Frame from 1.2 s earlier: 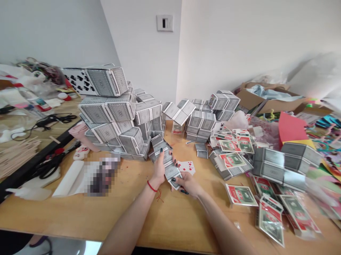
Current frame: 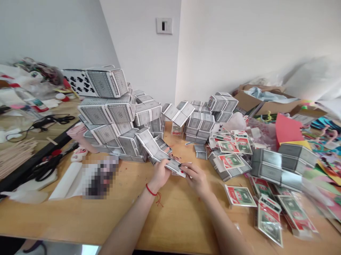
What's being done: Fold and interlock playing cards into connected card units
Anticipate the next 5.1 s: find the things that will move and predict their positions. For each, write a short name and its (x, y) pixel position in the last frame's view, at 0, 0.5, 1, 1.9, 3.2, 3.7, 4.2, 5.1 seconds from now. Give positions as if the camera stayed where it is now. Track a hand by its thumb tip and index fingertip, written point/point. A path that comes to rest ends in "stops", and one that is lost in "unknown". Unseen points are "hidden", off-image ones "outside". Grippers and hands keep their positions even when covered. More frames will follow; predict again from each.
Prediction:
strip of interlocked gray-backed playing cards: (159, 152) (160, 151) (163, 152) (175, 144) (181, 148) (177, 146) (167, 161) (174, 163)
left hand: (171, 161)/(171, 151) (172, 164)/(173, 151) (171, 162)/(177, 152) (182, 175)/(181, 161) (177, 171)/(177, 175) (176, 165)/(174, 154) unknown
right hand: (186, 173)/(178, 169) (181, 176)/(180, 177) (181, 177)/(183, 176) (181, 171)/(181, 174) (181, 171)/(179, 170) (182, 170)/(181, 172) (178, 186)/(176, 189) (196, 161)/(198, 159)

